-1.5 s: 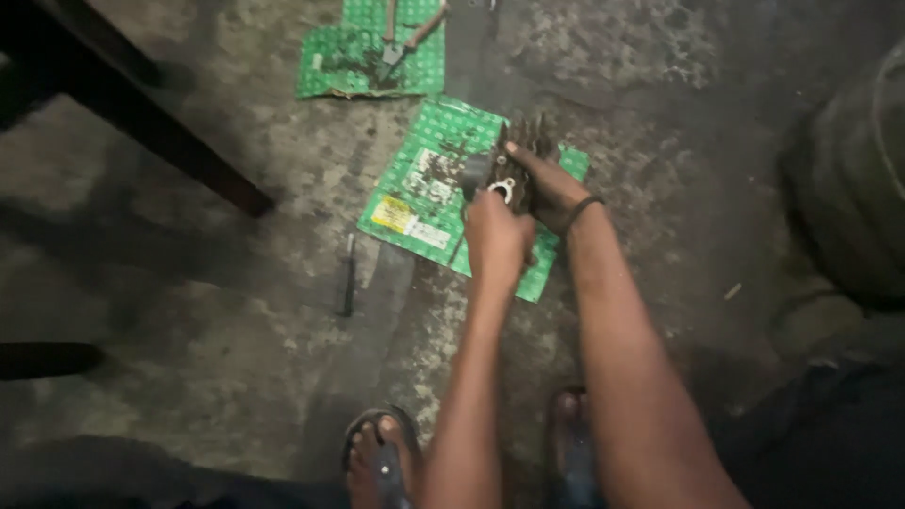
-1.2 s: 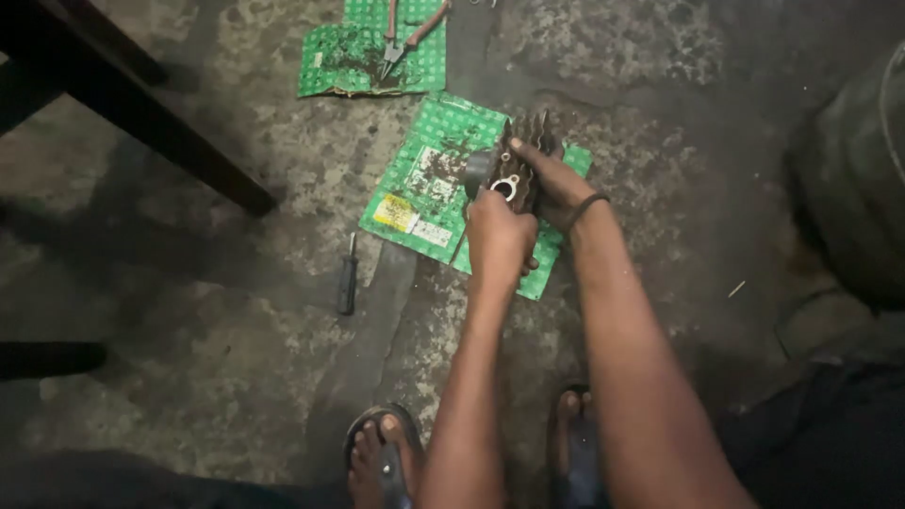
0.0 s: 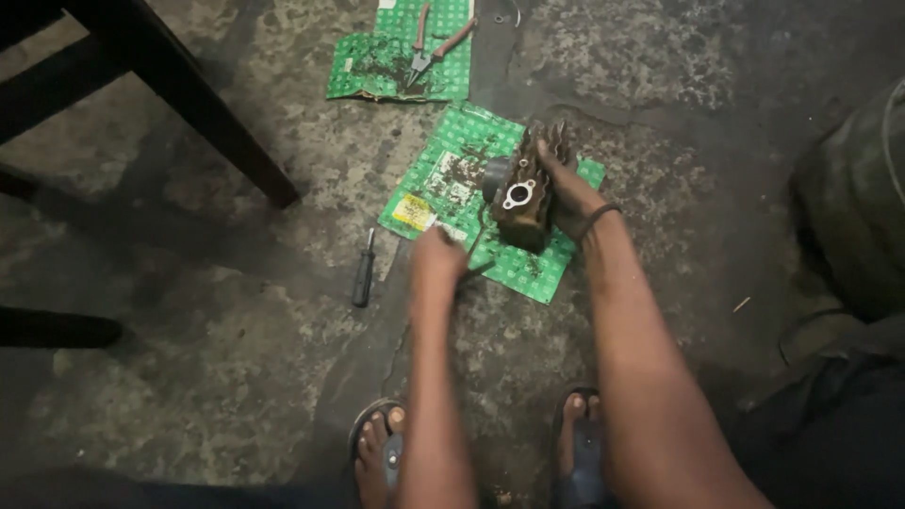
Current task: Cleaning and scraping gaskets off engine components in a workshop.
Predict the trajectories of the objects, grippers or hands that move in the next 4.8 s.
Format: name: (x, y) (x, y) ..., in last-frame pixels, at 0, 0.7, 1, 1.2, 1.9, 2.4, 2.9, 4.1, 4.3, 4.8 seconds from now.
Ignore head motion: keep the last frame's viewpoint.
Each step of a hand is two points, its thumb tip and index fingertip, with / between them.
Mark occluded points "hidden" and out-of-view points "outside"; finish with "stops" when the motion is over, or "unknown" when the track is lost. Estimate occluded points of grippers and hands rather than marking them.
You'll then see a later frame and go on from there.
black-handled screwdriver: (365, 271) (444, 180) (500, 162) (504, 129) (504, 111) (522, 161) (491, 120) (506, 138) (478, 133) (502, 193)
flat steel scraper blade: (477, 270) (446, 260) stops
left hand: (457, 240)/(450, 229) (448, 196)/(437, 172) (511, 176)/(504, 156) (531, 146)/(512, 131) (524, 121)/(506, 108) (523, 182)/(517, 158) (509, 124)/(493, 113) (518, 149)/(504, 134) (501, 126)/(483, 130) (510, 187)/(500, 198)
right hand: (541, 145)/(525, 154) (575, 115)/(567, 125) (576, 119)/(542, 133) (570, 119)/(550, 127) (563, 117)/(559, 121) (557, 132)/(558, 132) (563, 118)/(548, 127) (556, 126)/(541, 136) (556, 122)/(550, 127) (525, 137)/(576, 132)

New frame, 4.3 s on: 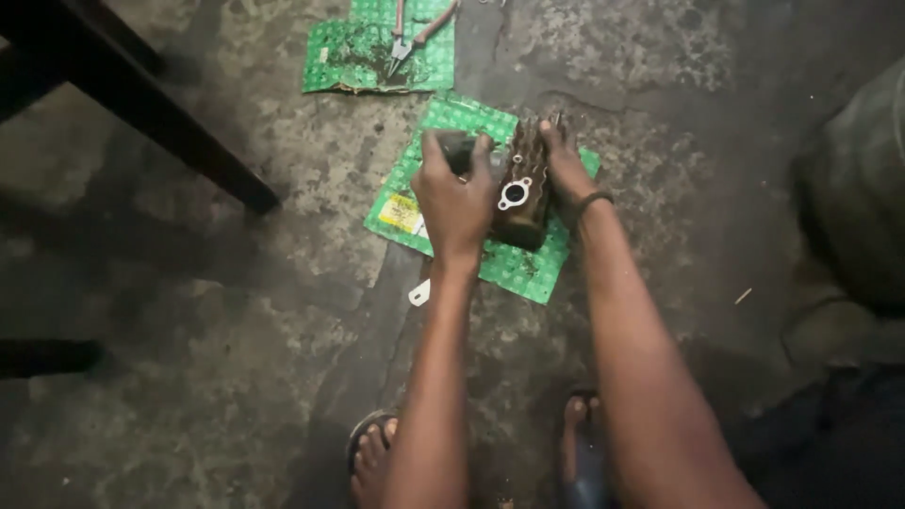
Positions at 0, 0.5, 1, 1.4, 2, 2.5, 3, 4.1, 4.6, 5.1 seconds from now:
finned engine cylinder block: (523, 184) (523, 183) (520, 188) (526, 187) (519, 193) (517, 193) (512, 205) (518, 206) (521, 210) (520, 216)
black-handled screwdriver: (458, 151) (486, 214) (479, 204) (435, 224) (389, 246) (361, 258) (409, 355) stops
flat steel scraper blade: (421, 293) (421, 293) (421, 293) (421, 293) (421, 293) (421, 293) (476, 329) (464, 242) (456, 214) (435, 229)
left hand: (485, 136)/(466, 141) (497, 202)/(487, 213) (492, 198)/(479, 202) (503, 196)/(492, 186) (512, 137)/(477, 140) (374, 251)/(366, 253) (467, 278)/(460, 268) (471, 222)/(460, 210) (472, 214)/(476, 204) (474, 212)/(490, 183)
right hand: (546, 122)/(540, 125) (514, 138)/(568, 129) (509, 145)/(555, 131) (514, 139)/(557, 133) (519, 138)/(555, 127) (534, 132)/(556, 123) (506, 154)/(516, 132) (507, 154)/(512, 139) (510, 157)/(513, 142) (506, 168)/(515, 149)

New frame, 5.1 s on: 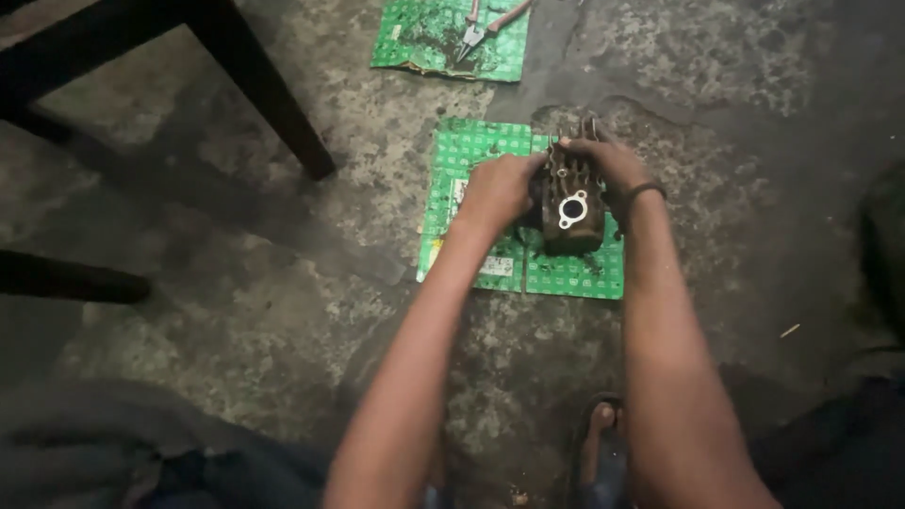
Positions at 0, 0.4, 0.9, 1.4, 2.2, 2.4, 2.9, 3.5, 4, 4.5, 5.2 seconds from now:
flat steel scraper blade: (505, 178) (486, 188) (465, 200) (490, 200) (538, 202) (535, 205) (548, 220) (538, 227) (529, 232) (528, 221) (527, 222)
left hand: (526, 184)/(546, 156) (526, 181)/(537, 170) (530, 183)/(540, 175) (515, 282)/(515, 270) (543, 211)/(539, 212) (544, 213)/(544, 222) (548, 228)/(548, 233) (539, 228)/(542, 228) (537, 242)/(531, 236) (551, 243)/(539, 240) (544, 237)/(536, 236)

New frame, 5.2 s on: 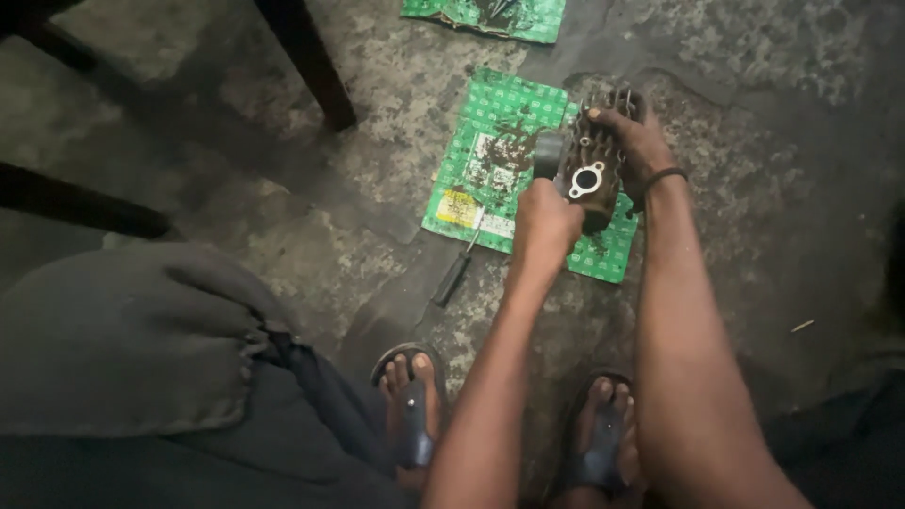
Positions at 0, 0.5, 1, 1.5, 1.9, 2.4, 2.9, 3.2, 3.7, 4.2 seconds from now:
finned engine cylinder block: (588, 163) (590, 162) (592, 158) (591, 162) (595, 161) (595, 160) (597, 156) (606, 160) stops
flat steel scraper blade: (561, 184) (547, 188) (562, 199) (557, 192) (548, 191) (556, 166) (562, 142) hidden hidden hidden
left hand: (568, 208)/(559, 206) (551, 208)/(549, 202) (581, 230)/(566, 224) (565, 207)/(563, 215) (540, 190)/(535, 199) (576, 139)/(573, 141) (543, 169)/(539, 168) (580, 197)/(572, 174) (591, 196)/(581, 176) (584, 188)/(579, 192)
right hand: (594, 115)/(610, 90) (599, 109)/(613, 88) (603, 107)/(616, 87) (598, 114)/(616, 87) (603, 107)/(617, 81) (602, 106)/(618, 80) (609, 102)/(627, 77) (614, 101)/(625, 81) (618, 101)/(630, 80) (616, 97)/(637, 71)

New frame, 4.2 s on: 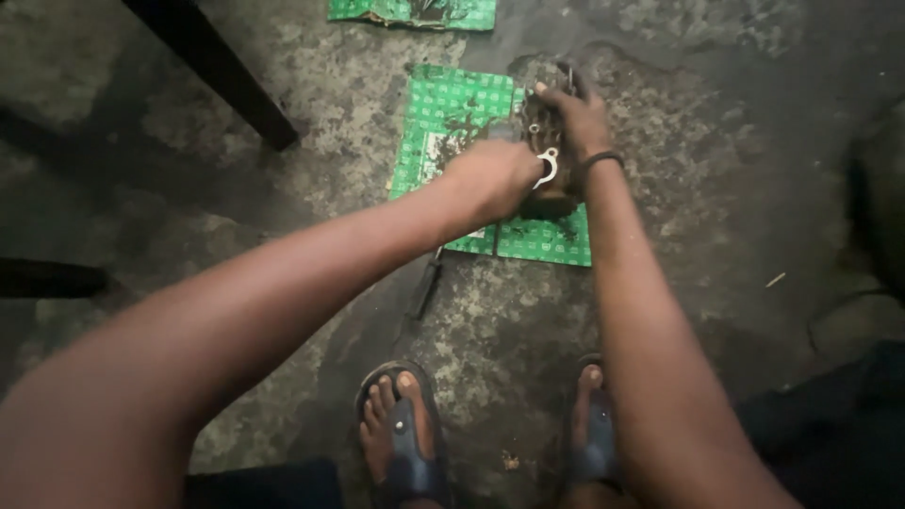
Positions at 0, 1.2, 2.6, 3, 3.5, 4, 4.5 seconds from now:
left hand: (523, 182)/(520, 186) (497, 186)/(497, 182) (478, 173)/(506, 167) (507, 162)/(510, 155) (465, 201)/(476, 195) (516, 179)/(514, 183) (520, 170)/(505, 160)
right hand: (541, 86)/(557, 57) (555, 59)/(558, 58) (562, 65)/(562, 62) (564, 61)/(561, 62) (563, 73)/(565, 64) (549, 71)/(552, 59) (547, 75)/(551, 66)

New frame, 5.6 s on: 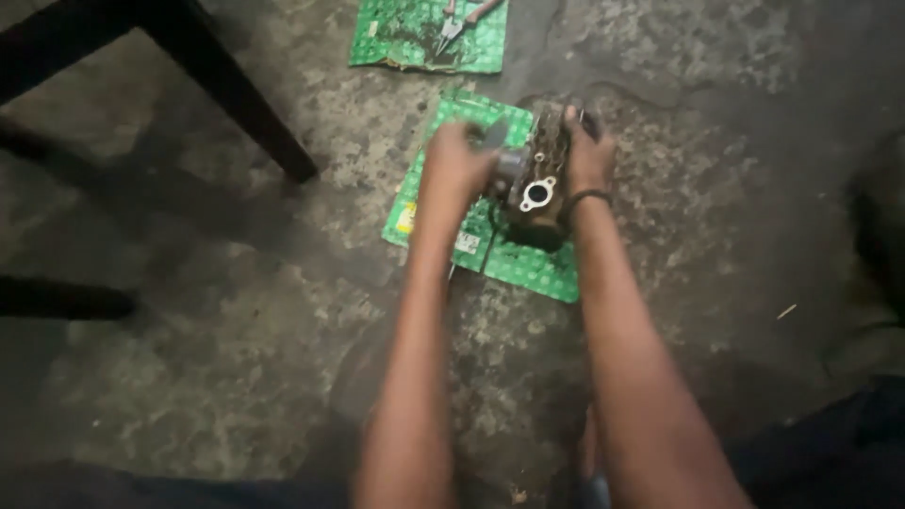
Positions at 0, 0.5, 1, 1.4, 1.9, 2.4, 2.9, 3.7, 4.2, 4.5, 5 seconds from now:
finned engine cylinder block: (540, 178) (536, 175) (534, 166) (540, 169) (536, 168) (537, 169) (545, 165) (539, 160) stops
flat steel scraper blade: (493, 137) (494, 207) (498, 190) (507, 191) (503, 191) (419, 239) (460, 202) (468, 145) (475, 142) (496, 173) (494, 158)
left hand: (495, 147)/(479, 132) (496, 218)/(492, 228) (510, 208)/(509, 211) (519, 216)/(517, 219) (522, 217)/(517, 217) (409, 194)/(406, 197) (456, 205)/(449, 189) (468, 144)/(475, 142) (508, 160)/(477, 132) (523, 181)/(517, 167) (518, 159)/(521, 165)
right hand: (568, 110)/(579, 106) (562, 103)/(572, 100) (528, 126)/(555, 100) (533, 126)/(559, 98) (535, 125)/(559, 98) (548, 120)/(577, 103) (532, 119)/(543, 97) (537, 98)/(538, 101) (538, 92)/(543, 92) (536, 97)/(547, 94) (535, 97)/(539, 93)

